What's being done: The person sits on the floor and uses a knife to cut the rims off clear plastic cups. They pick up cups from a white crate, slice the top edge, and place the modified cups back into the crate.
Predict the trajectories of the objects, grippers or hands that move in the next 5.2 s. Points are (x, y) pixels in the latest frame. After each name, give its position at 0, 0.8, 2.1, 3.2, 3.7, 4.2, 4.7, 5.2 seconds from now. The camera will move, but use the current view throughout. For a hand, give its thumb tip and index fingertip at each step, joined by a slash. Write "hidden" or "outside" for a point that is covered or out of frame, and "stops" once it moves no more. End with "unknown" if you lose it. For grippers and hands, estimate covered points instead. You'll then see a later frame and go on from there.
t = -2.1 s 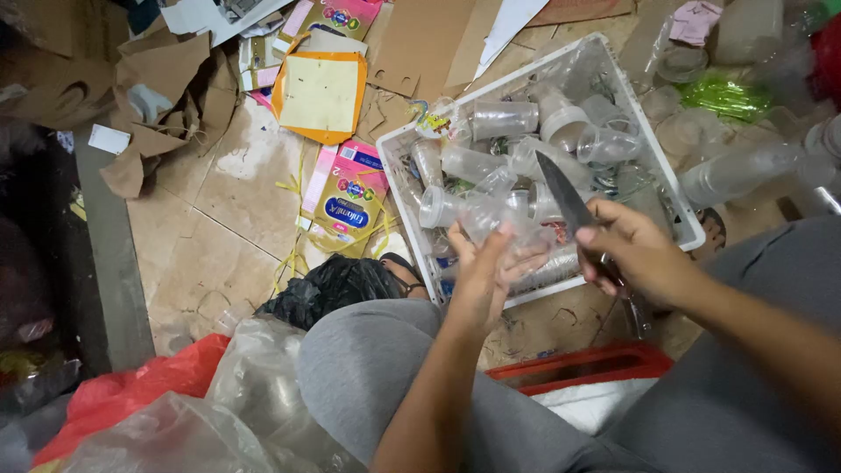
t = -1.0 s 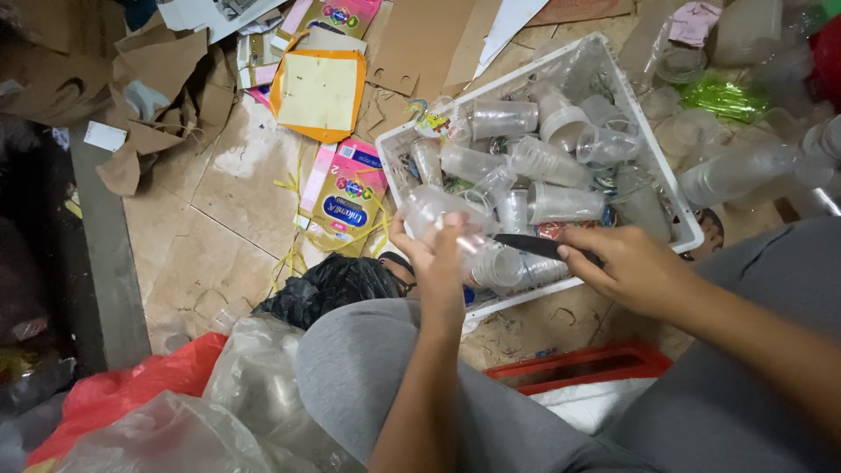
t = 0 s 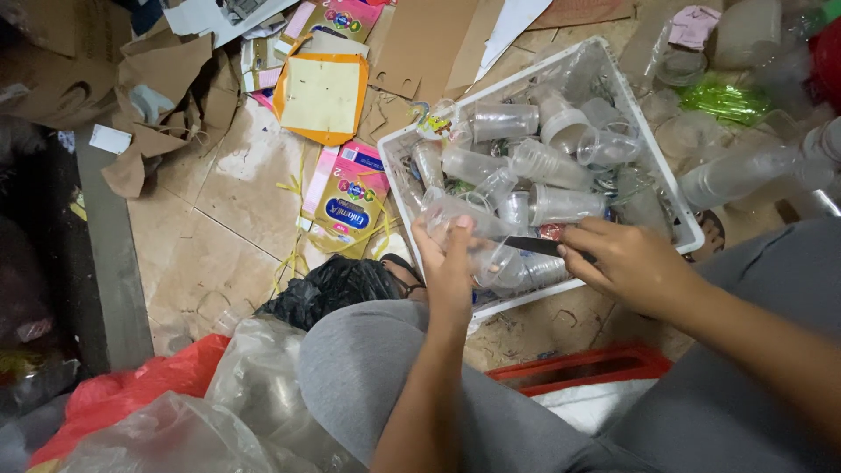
kitchen knife: (549, 247) (545, 248) (544, 252) (540, 261) (542, 256) (540, 260) (544, 249) (537, 260)
left hand: (463, 225)/(440, 205) (443, 222)/(425, 204) (424, 220)/(418, 212) (411, 227)/(425, 210) (408, 226)/(428, 211) (406, 233)/(433, 217) stops
right hand: (570, 253)/(566, 247) (567, 255)/(572, 260) (564, 254)/(554, 259) (565, 265)/(546, 269) (565, 258)/(549, 263) (564, 262)/(543, 260) (566, 255)/(554, 261) (561, 261)/(543, 265)

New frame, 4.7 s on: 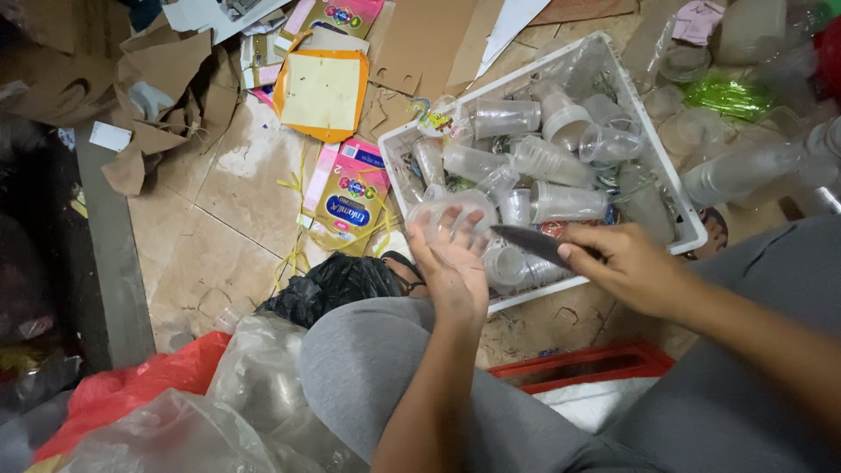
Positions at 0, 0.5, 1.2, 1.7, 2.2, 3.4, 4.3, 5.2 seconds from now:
kitchen knife: (547, 246) (540, 257) (541, 253) (541, 254) (541, 255) (539, 258) (566, 223) outside
small clear plastic cup: (453, 223) (455, 224) (461, 225) (462, 229) (464, 231) (456, 228) (437, 217) (742, 148)
left hand: (403, 228)/(428, 214) (408, 229)/(432, 215) (449, 218)/(437, 207) (436, 225)/(439, 209) (435, 230)/(442, 213) (415, 236)/(431, 213) (410, 218)/(417, 199) (578, 258)/(513, 202)
right hand: (568, 252)/(557, 258) (564, 258)/(545, 263) (569, 255)/(562, 266) (566, 257)/(551, 261) (562, 256)/(552, 268) (561, 262)/(550, 273) (581, 234)/(581, 250) (757, 148)/(797, 102)

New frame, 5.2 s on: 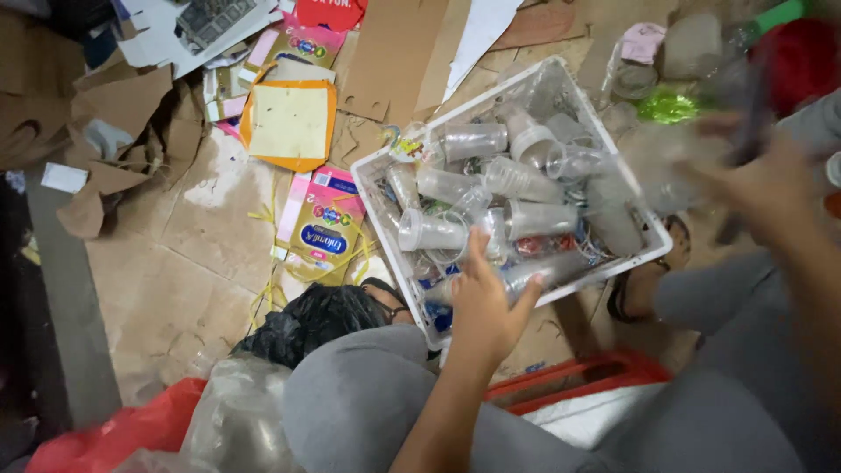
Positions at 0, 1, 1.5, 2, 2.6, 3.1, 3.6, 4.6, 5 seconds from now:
kitchen knife: (749, 138) (803, 120) hidden hidden (435, 134) (409, 159) (400, 155) (597, 198) (670, 244)
small clear plastic cup: (670, 171) (782, 150) hidden hidden hidden hidden hidden hidden hidden
large clear plastic cup with yellow-green printed seal: (417, 145) (417, 145) (417, 145) (417, 145) (417, 145) hidden hidden (557, 271) (591, 257)
left hand: (538, 281)/(473, 232) (424, 285)/(386, 241) (413, 285)/(381, 239) (379, 297)/(349, 256) (465, 353)/(438, 311) (462, 326)/(454, 317) (473, 310)/(465, 313) (607, 321)/(554, 270) (586, 319)/(554, 253)
right hand: (682, 170)/(709, 129) (757, 178)/(793, 131) unknown

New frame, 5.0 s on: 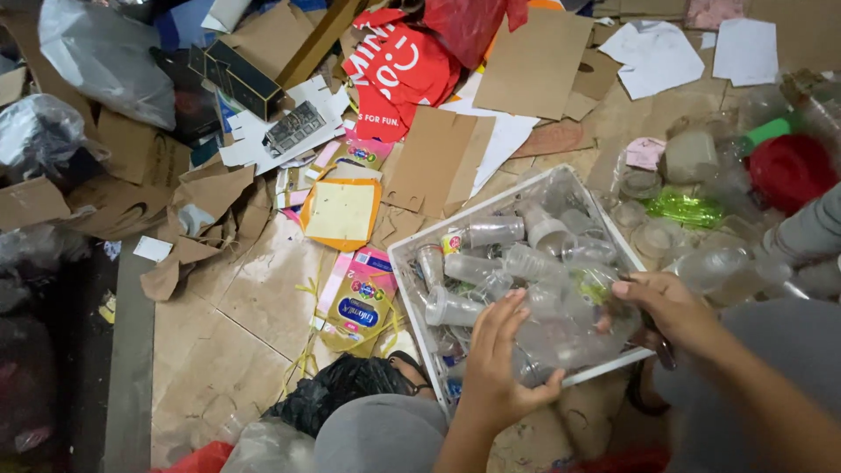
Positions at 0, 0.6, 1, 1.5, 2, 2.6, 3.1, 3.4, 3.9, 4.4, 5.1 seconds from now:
kitchen knife: (644, 315) (643, 325) (642, 324) (640, 326) (630, 340) (606, 291) (588, 292) (597, 286) (602, 288) (626, 278) (589, 324)
large clear plastic cup with yellow-green printed seal: (572, 322) (567, 326) (566, 327) (559, 320) (553, 326) (546, 333) (538, 340) (543, 333) (544, 335) (552, 321) (528, 323)
left hand: (561, 372)/(528, 311) (575, 370)/(539, 315) (573, 375)/(538, 322) (566, 371)/(532, 331) (532, 362)/(520, 326) (538, 376)/(504, 301) (557, 375)/(498, 298) (556, 380)/(494, 294) (538, 381)/(515, 328) (522, 358)/(509, 323) (511, 330)/(495, 298)
right hand: (620, 288)/(611, 308) (617, 296)/(599, 307) (618, 296)/(606, 310) (613, 298)/(603, 311) (601, 310)/(595, 318) (607, 304)/(601, 333) (588, 326)/(564, 344) (596, 321)/(563, 334) (594, 332)/(574, 341) (611, 335)/(600, 304) (579, 370)/(572, 340)

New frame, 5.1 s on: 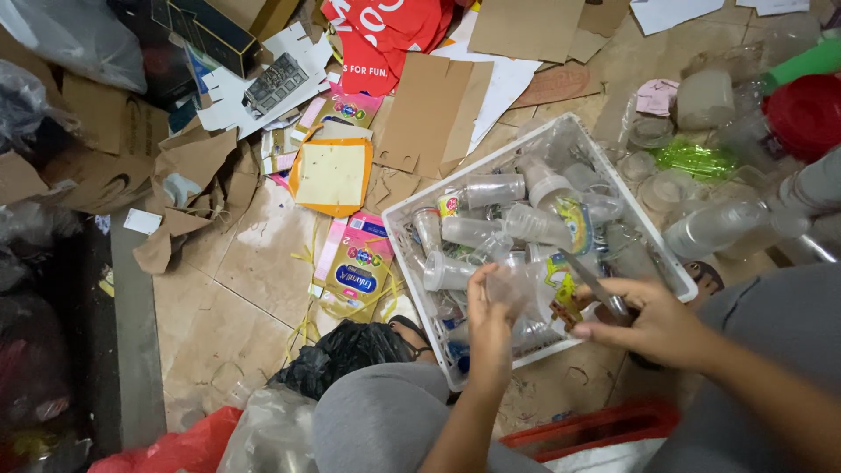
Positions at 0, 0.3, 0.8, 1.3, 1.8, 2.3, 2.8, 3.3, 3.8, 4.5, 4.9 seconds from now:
kitchen knife: (598, 289) (613, 290) (624, 265) (614, 246) (628, 252) (637, 241) (568, 311) (557, 314) (545, 314) (539, 317) (542, 321)
large clear plastic cup with yellow-green printed seal: (532, 289) (531, 288) (536, 287) (537, 288) (539, 279) (512, 285) (457, 303) (494, 310) (503, 312) (505, 309) (511, 314)
left hand: (514, 298)/(497, 264) (497, 296)/(489, 265) (495, 298)/(490, 262) (491, 292)/(480, 254) (483, 290)/(477, 253) (456, 298)/(455, 271) (391, 306)/(401, 282) (431, 311)/(442, 284) (440, 313)/(452, 285) (445, 312)/(453, 284) (452, 311)/(459, 286)
right hand: (586, 338)/(578, 306) (586, 304)/(572, 285) (594, 275)/(583, 269) (590, 285)/(586, 276) (602, 269)/(597, 264) (612, 256)/(593, 260) (593, 304)/(582, 307) (580, 321)/(570, 317) stops

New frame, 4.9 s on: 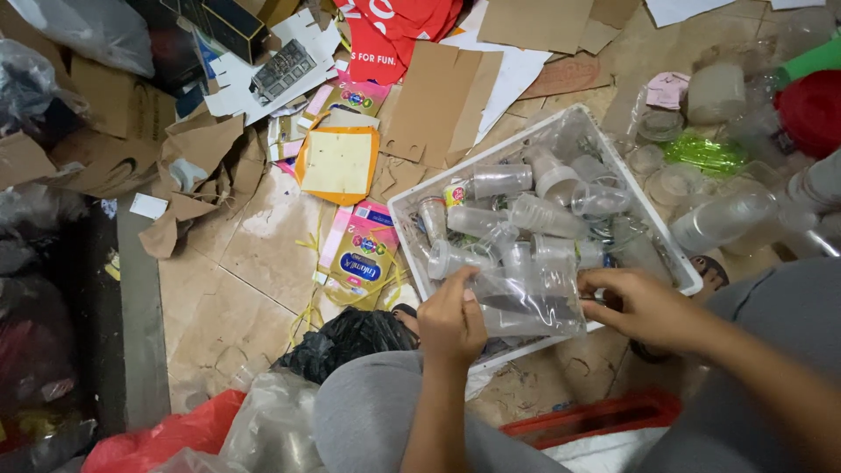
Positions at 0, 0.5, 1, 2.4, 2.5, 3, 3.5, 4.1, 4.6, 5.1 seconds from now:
kitchen knife: (555, 309) (558, 313) (565, 294) (570, 301) (571, 303) (563, 299) (562, 301) (569, 305) (574, 288) (586, 280)
large clear plastic cup with yellow-green printed seal: (526, 298) (528, 299) (532, 300) (533, 282) (530, 284) (526, 291) (516, 294) (507, 293) (506, 289) (494, 281)
left hand: (466, 294)/(473, 270) (472, 284)/(481, 265) (468, 299)/(478, 264) (511, 291)/(493, 261) (506, 285)/(488, 258) (493, 276)/(484, 257) (474, 273)/(470, 259) (451, 269)/(460, 259) (451, 269)/(460, 262) (439, 273)/(447, 258)
right hand: (588, 309)/(582, 302) (593, 316)/(584, 312) (600, 304)/(589, 299) (604, 307)/(592, 281) (602, 307)/(591, 291) (595, 307)/(585, 293) (599, 307)/(588, 296) (602, 312)/(589, 300) (602, 295)/(599, 286) (618, 293)/(612, 280)

